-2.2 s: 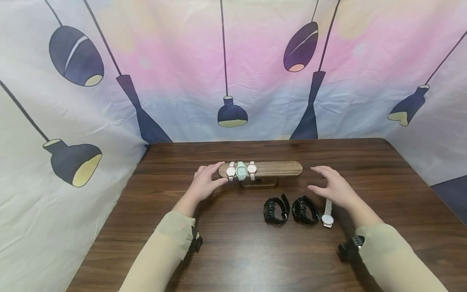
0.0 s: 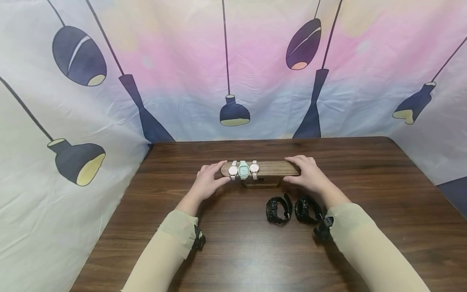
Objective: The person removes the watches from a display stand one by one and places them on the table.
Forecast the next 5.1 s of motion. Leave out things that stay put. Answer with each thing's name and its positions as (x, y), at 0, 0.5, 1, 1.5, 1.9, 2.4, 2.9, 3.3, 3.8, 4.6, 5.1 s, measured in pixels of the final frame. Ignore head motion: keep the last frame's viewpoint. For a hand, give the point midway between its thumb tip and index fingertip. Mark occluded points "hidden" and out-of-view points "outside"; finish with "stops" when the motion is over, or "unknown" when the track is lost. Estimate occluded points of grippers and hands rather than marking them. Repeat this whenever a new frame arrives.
round watch with pale pink strap: (233, 170) (233, 170) (233, 170) (233, 170) (233, 170) (233, 171) (233, 170) (233, 170) (231, 170) (227, 170) (220, 169)
left hand: (222, 169) (222, 169) (222, 169) (222, 169) (222, 169) (228, 170) (232, 169) (232, 169) (230, 169) (226, 169) (219, 169)

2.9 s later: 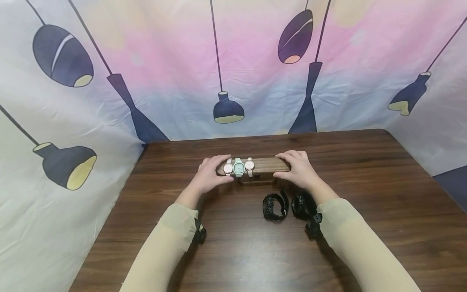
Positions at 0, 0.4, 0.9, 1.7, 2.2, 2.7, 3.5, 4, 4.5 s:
round watch with pale pink strap: (228, 168) (228, 168) (226, 168) (222, 168) (215, 167) (212, 175) (223, 190) (230, 197) (231, 202)
left hand: (226, 167) (226, 167) (224, 167) (220, 168) (214, 168) (210, 175) (222, 191) (227, 198) (228, 204)

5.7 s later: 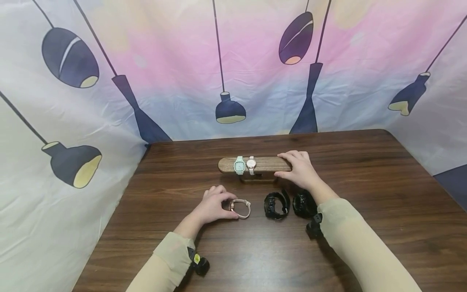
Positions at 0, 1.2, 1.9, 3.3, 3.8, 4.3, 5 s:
left hand: (232, 209) (229, 200) (226, 178) (234, 168) (235, 167) (233, 166) (230, 166)

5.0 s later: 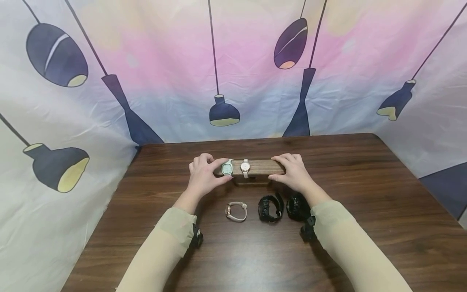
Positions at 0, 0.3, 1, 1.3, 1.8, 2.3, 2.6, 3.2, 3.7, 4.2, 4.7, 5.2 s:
mint green square watch: (227, 169) (229, 170) (226, 169) (222, 168) (219, 168) (216, 168) (213, 168) (208, 171) (208, 178) (209, 185) (211, 194) (211, 204)
left hand: (224, 169) (226, 170) (223, 169) (220, 169) (217, 169) (213, 169) (211, 169) (205, 171) (201, 178) (202, 185) (205, 194) (200, 205)

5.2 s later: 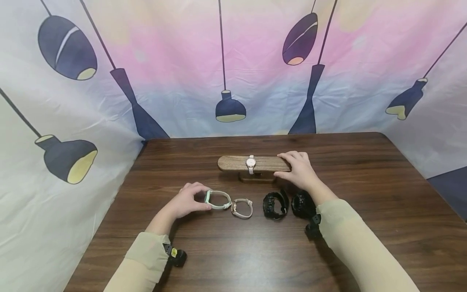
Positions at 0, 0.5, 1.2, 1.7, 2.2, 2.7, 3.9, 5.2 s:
left hand: (206, 200) (203, 205) (202, 190) (207, 178) (214, 165) (227, 163) (248, 162) (243, 165)

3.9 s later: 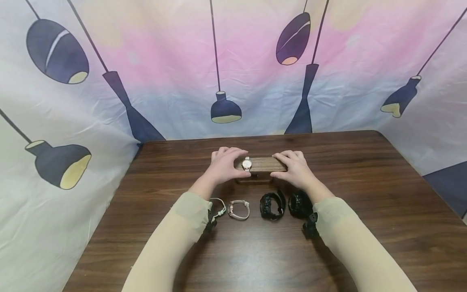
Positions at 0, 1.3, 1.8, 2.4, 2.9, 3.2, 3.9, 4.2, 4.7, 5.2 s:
round watch with white strap: (247, 164) (242, 165) (240, 164) (234, 164) (231, 165) (227, 164) (219, 166) (214, 167) (207, 171) (205, 179)
left hand: (243, 163) (239, 166) (237, 166) (230, 166) (228, 166) (225, 166) (216, 166) (212, 168) (207, 172) (202, 179)

